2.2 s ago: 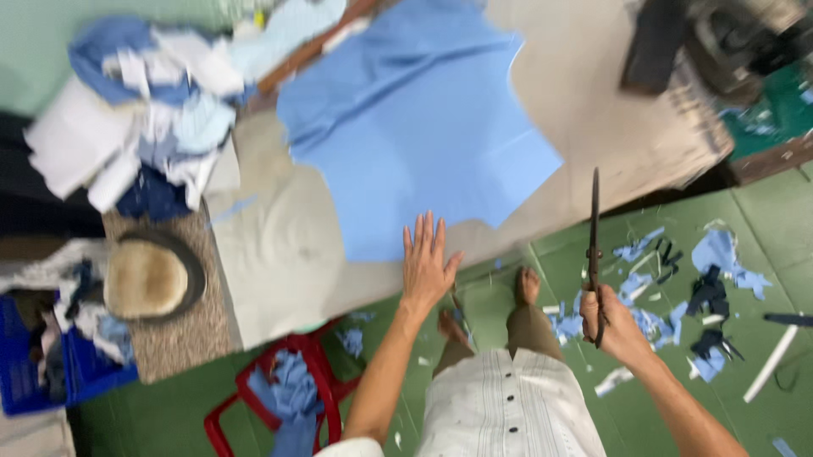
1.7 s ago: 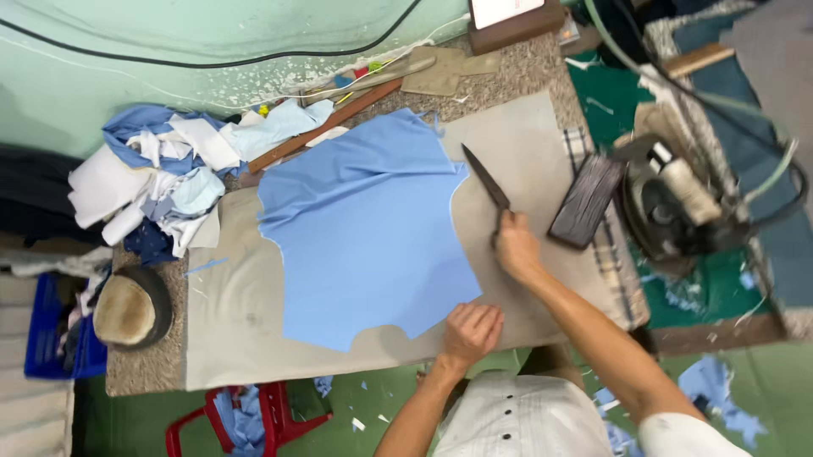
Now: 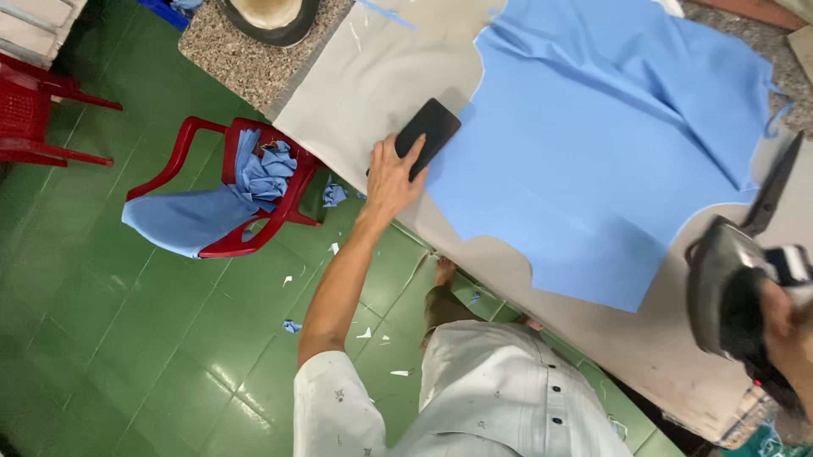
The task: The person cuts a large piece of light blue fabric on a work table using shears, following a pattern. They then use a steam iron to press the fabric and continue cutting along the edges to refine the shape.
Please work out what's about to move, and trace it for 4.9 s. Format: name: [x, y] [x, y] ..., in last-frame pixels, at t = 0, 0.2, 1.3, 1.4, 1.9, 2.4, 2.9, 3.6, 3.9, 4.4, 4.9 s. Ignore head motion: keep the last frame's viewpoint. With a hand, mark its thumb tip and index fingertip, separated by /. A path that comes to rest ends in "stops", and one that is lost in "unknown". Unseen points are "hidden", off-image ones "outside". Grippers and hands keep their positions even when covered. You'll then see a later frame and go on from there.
large black tailor's shears: [762, 209] [762, 209] [762, 209] [762, 209] [762, 209] [762, 209] [762, 209] [755, 225] [771, 245] [549, 287] [500, 288]
steam iron: [743, 294] [562, 219] [566, 242] [589, 259] [703, 373] outside outside hidden hidden hidden hidden
black rectangular pressing block: [423, 137] [385, 109] [477, 181] [495, 193] [584, 276] [747, 314] [764, 312] [752, 326] stops
left hand: [425, 165]/[423, 134] [390, 139]/[383, 104] [475, 201]/[495, 176] [493, 211]/[518, 189] [591, 301]/[617, 285] [750, 352]/[785, 325] [757, 361]/[792, 325] [496, 275]/[480, 243] [471, 247]/[453, 213] [393, 201]/[359, 188] [398, 197]/[367, 189]
right hand: [766, 290]/[785, 332] [550, 203]/[580, 188] [530, 253]/[547, 230] [551, 273]/[566, 250] [666, 374]/[687, 358] outside outside [736, 253]/[746, 243] [753, 252]/[755, 248] [578, 332]/[571, 325] [528, 321]/[517, 330]

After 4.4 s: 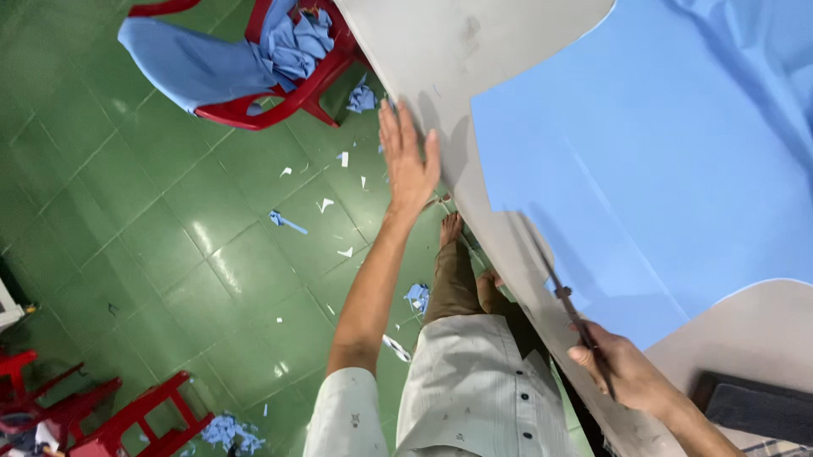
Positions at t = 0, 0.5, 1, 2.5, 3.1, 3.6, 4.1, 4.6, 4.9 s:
large black tailor's shears: [563, 294] [511, 278] [504, 261] [504, 238] [759, 315] outside outside stops
large light blue fabric panel: [680, 146] [680, 146] [680, 146] [680, 146] [680, 146] [680, 146] [638, 115] [474, 63] [631, 147]
left hand: [432, 133]/[399, 101] [440, 130]/[406, 106] [440, 131]/[407, 108] [441, 131]/[408, 107] [477, 194]/[470, 164] [538, 259]/[539, 236] [402, 117]/[390, 80] outside outside
right hand: [571, 351]/[563, 337] [525, 320]/[505, 321] [512, 303]/[496, 302] [513, 276]/[502, 288] [754, 363]/[690, 332] [808, 338]/outside [795, 288]/outside [623, 147]/[637, 153] outside

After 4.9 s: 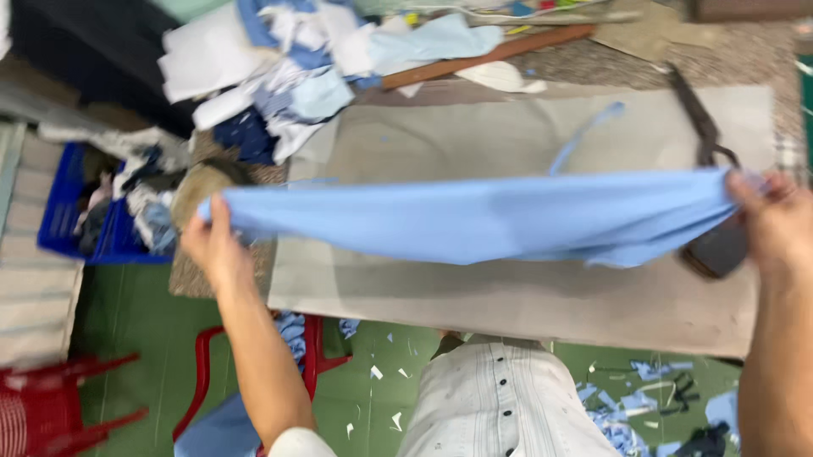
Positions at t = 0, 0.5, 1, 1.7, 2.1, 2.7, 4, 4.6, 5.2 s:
black rectangular pressing block: [719, 248] [719, 248] [698, 250] [686, 155] stops
large light blue fabric panel: [470, 218] [458, 225] [471, 258] [477, 261] [477, 253] [480, 253] [584, 235] [536, 108] [482, 234]
long thin blue fabric strip: [582, 133] [582, 133] [582, 133] [582, 133] [637, 158] [764, 223] stops
left hand: [217, 199]/[221, 199] [286, 228]/[286, 220] [344, 279]/[324, 268] [472, 258]/[458, 231] [469, 255]/[458, 229] [414, 265]/[405, 244] [302, 223]/[321, 203] [236, 160]/[236, 137] [309, 280]/[310, 266]
right hand: [729, 174]/[754, 188] [683, 279]/[694, 271] [681, 283]/[702, 257] [529, 197]/[521, 179] [631, 230]/[640, 201] [613, 290]/[621, 285] outside [803, 177]/[778, 144] [660, 322]/[636, 294]

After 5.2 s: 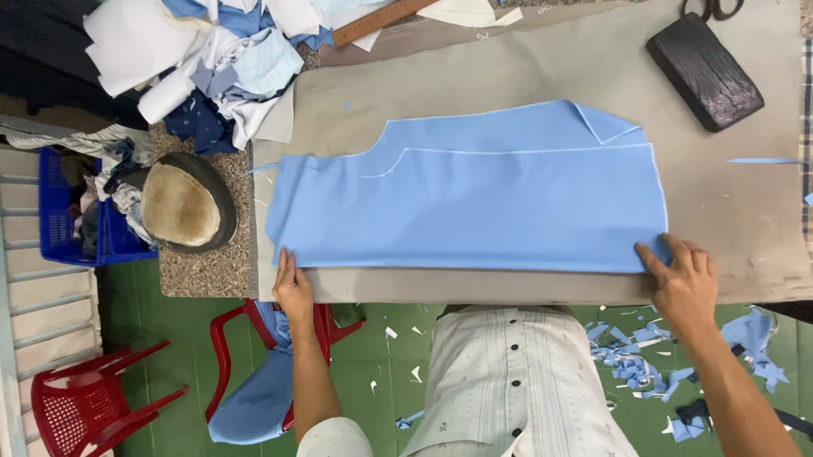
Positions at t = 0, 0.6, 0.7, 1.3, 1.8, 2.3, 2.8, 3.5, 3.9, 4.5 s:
large light blue fabric panel: [470, 197] [458, 209] [458, 209] [454, 203] [455, 201] [458, 197] [455, 199] [483, 201] [495, 211] [494, 211]
left hand: [293, 266]/[291, 251] [401, 231]/[388, 207] [398, 231]/[383, 207] [417, 211]/[395, 185] [411, 189]/[389, 164] [414, 229]/[393, 200] [410, 228]/[389, 201] [531, 251]/[521, 214] [365, 207]/[344, 188] [333, 203]/[310, 189]
right hand: [668, 274]/[642, 246] [596, 157]/[619, 118] [601, 160]/[625, 128] [574, 202]/[588, 164] [568, 173]/[578, 137] [662, 234]/[685, 238] [639, 233]/[680, 228] [617, 230]/[634, 200] [586, 223]/[594, 195] [579, 225]/[589, 193]

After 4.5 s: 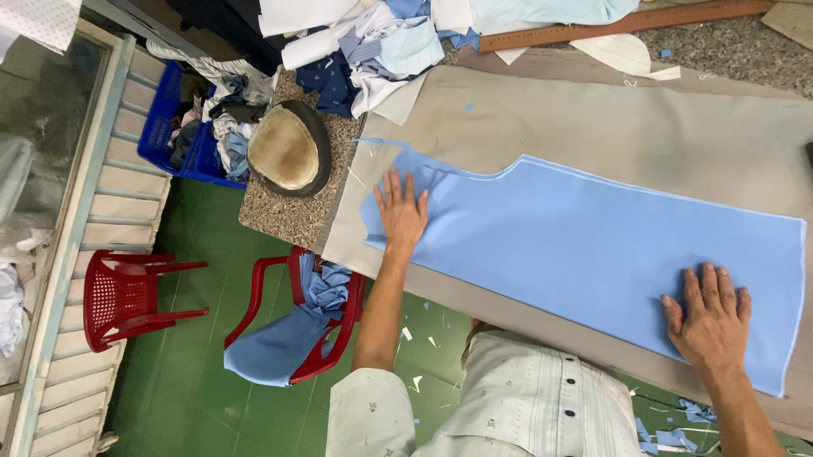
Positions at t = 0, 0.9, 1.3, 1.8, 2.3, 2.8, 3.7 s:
large black tailor's shears: hidden hidden outside outside [724, 134] [514, 155] [492, 172]
large light blue fabric panel: [572, 254] [550, 251] stops
left hand: [425, 192]/[409, 172] [467, 213]/[455, 184] [573, 250]/[554, 217] [546, 252]/[518, 236] [496, 216]/[473, 205] [484, 195]/[454, 185] [483, 198]/[446, 187]
right hand: [666, 299]/[689, 271] [675, 285]/[701, 262] outside unknown

